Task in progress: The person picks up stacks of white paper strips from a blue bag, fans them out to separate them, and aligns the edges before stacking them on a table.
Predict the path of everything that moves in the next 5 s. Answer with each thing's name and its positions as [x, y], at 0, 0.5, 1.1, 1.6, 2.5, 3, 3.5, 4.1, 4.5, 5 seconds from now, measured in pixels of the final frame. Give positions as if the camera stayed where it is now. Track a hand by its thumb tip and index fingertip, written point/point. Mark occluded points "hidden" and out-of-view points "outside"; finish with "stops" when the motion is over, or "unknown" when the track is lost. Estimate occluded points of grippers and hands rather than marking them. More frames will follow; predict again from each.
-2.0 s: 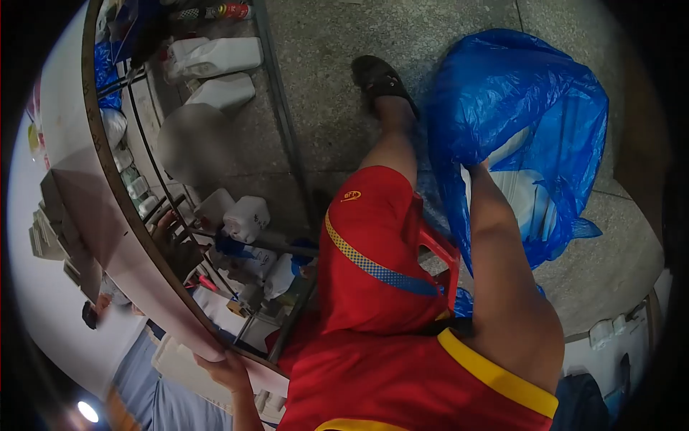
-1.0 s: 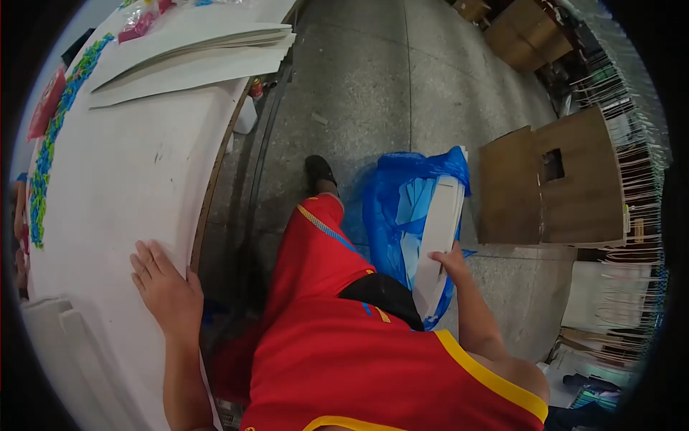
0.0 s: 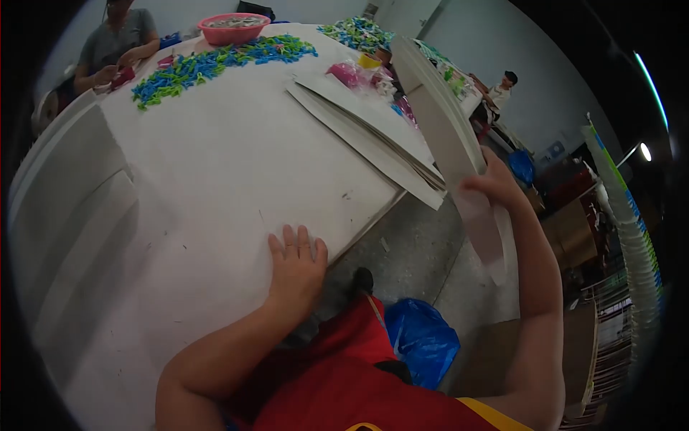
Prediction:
stack of white paper strips: [450, 145] [339, 112] [379, 127] stops
left hand: [311, 268]/[313, 240] [313, 270]/[316, 241] [316, 276]/[318, 241] [310, 282]/[317, 241] [276, 257]/[279, 213] [276, 259]/[286, 213] [270, 257]/[277, 211] [272, 256]/[275, 214] [271, 256]/[285, 208] [258, 251]/[265, 205]
right hand: [464, 184]/[471, 151] [335, 125]/[369, 95] [424, 183]/[435, 171] [395, 380]/[396, 377] [375, 391]/[378, 395] [366, 386]/[374, 396] [356, 386]/[356, 393] [353, 384]/[356, 391] [355, 381]/[359, 395] [354, 379]/[350, 385]

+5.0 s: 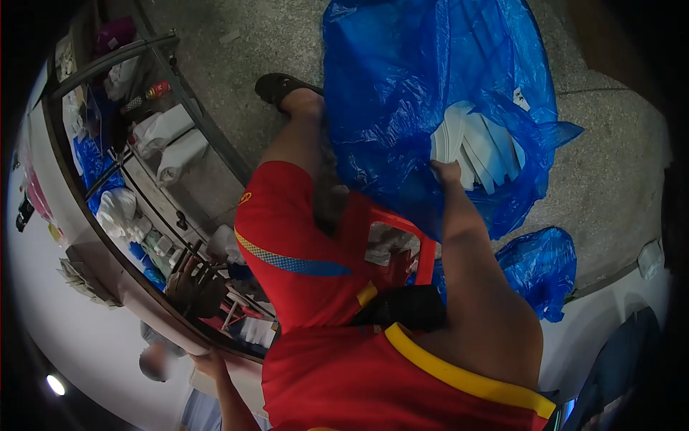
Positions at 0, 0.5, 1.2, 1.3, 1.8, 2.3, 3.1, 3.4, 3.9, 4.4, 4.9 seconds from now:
stack of white paper strips: [448, 140] [453, 138] [487, 240] [364, 412] hidden [122, 304] [123, 308] [134, 314] [136, 319] [143, 335] [144, 327]
left hand: [209, 346]/[186, 346] [211, 345]/[189, 345] [212, 338]/[188, 341] [213, 337]/[189, 342] [210, 336]/[190, 341] [207, 339]/[192, 340] [208, 341]/[192, 342] [206, 343]/[192, 342] [206, 345]/[192, 344] [158, 350]/[146, 353] [153, 329]/[146, 331]
right hand: [428, 162]/[440, 162] [440, 165]/[447, 160] [446, 364]/[487, 275] outside unknown

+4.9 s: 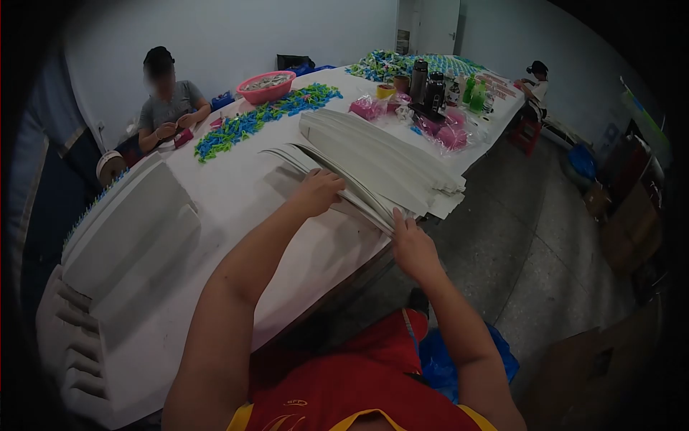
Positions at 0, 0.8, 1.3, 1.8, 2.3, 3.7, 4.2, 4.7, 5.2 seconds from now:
stack of white paper strips: [336, 185] [349, 187] [345, 200] [336, 249] [222, 290] [201, 290] [213, 309] [218, 309] [219, 308]
left hand: [337, 201]/[338, 190] [356, 190]/[357, 181] [340, 220]/[353, 189] [253, 251]/[253, 235] [156, 333]/[154, 314] [153, 356]/[140, 341] [166, 370]/[140, 337] [156, 361]/[140, 341] [155, 359]/[140, 340]
right hand: [397, 240]/[396, 211] [390, 243]/[401, 226] [394, 255]/[398, 232] [426, 265]/[423, 246] [314, 237]/[292, 225] [287, 248]/[273, 229] [291, 275]/[280, 238] [284, 271]/[283, 230] [289, 268]/[284, 232]

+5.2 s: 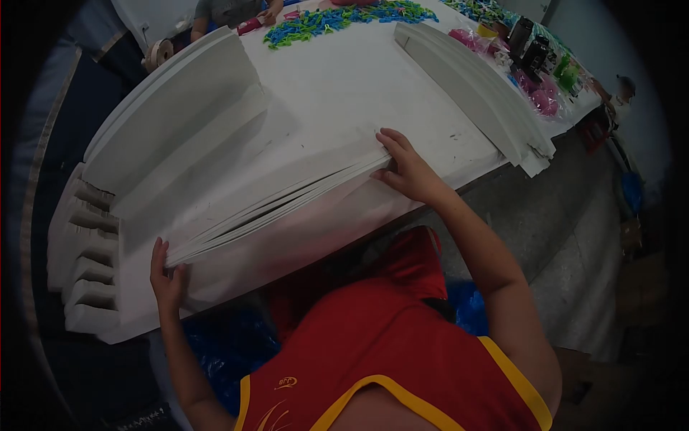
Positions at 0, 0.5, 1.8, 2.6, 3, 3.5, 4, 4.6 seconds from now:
stack of white paper strips: [278, 208] [276, 211] [250, 218] [167, 157] [164, 145] [172, 148] stops
left hand: [181, 265]/[166, 242] [181, 266]/[165, 246] [171, 278]/[164, 261] [108, 236]/[104, 219] [108, 214]/[105, 201] [116, 214]/[113, 195] stops
right hand: [376, 176]/[379, 135] [381, 172]/[390, 127] [378, 176]/[370, 154] [284, 91]/[275, 75] [254, 86]/[247, 74] [257, 95]/[254, 86] [254, 97]/[250, 91] [252, 98]/[244, 93]

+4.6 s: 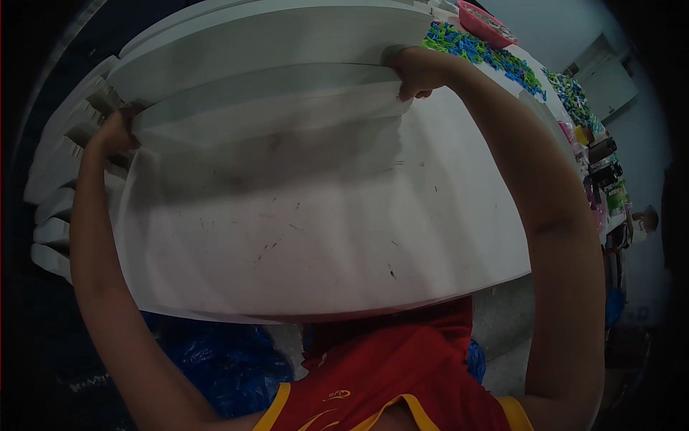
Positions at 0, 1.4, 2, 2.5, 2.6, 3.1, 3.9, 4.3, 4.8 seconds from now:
stack of white paper strips: [264, 92] [266, 95] [280, 100] stops
left hand: [134, 147]/[142, 116] [135, 152]/[140, 119] [121, 161]/[114, 138] [494, 337]/[529, 329] [536, 387]/[565, 385] [553, 394]/[569, 396] [497, 279]/[516, 260] [500, 280]/[517, 263] [504, 282]/[518, 261]
right hand: [406, 99]/[391, 84] [411, 105]/[398, 88] [481, 170]/[484, 157] [557, 216]/[579, 205] [554, 218]/[577, 208] [601, 251]/[597, 247] [557, 252]/[572, 248] [557, 220]/[578, 208] [553, 202]/[573, 189]

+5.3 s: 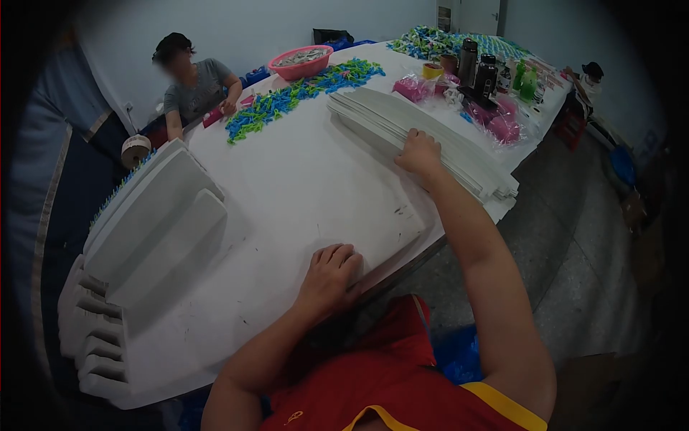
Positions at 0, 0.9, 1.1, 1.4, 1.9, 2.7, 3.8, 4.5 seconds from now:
stack of white paper strips: [420, 145] [422, 152] [422, 151] [421, 152] [421, 154] [405, 156] stops

